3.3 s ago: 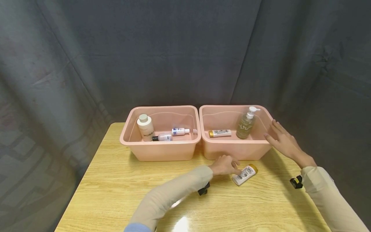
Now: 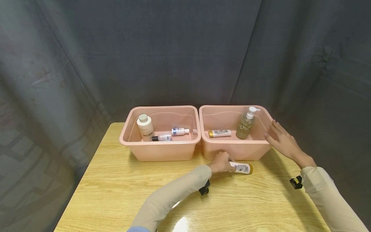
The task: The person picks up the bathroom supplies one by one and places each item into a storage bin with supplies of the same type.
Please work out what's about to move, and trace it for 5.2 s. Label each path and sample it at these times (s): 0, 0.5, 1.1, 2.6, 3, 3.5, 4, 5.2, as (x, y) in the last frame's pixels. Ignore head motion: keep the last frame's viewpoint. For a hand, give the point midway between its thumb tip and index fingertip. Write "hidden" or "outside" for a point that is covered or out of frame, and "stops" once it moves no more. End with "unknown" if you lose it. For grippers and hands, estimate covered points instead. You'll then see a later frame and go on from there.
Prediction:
white tube with yellow cap: (240, 168) (239, 166) (241, 164) (243, 165) (246, 162) (248, 158) (247, 152) (243, 134)
left hand: (239, 170) (239, 166) (240, 164) (242, 160) (244, 157) (244, 152) (242, 146) (236, 128)

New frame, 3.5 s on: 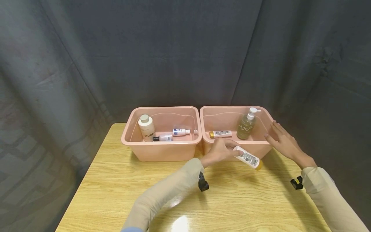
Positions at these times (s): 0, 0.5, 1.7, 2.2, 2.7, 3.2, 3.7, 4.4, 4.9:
white tube with yellow cap: (248, 158) (247, 152) (243, 135) (237, 129) (230, 126) (224, 122) (223, 119) (221, 118) (220, 119)
left hand: (244, 153) (242, 146) (236, 129) (229, 123) (224, 120) (219, 117) (218, 114) stops

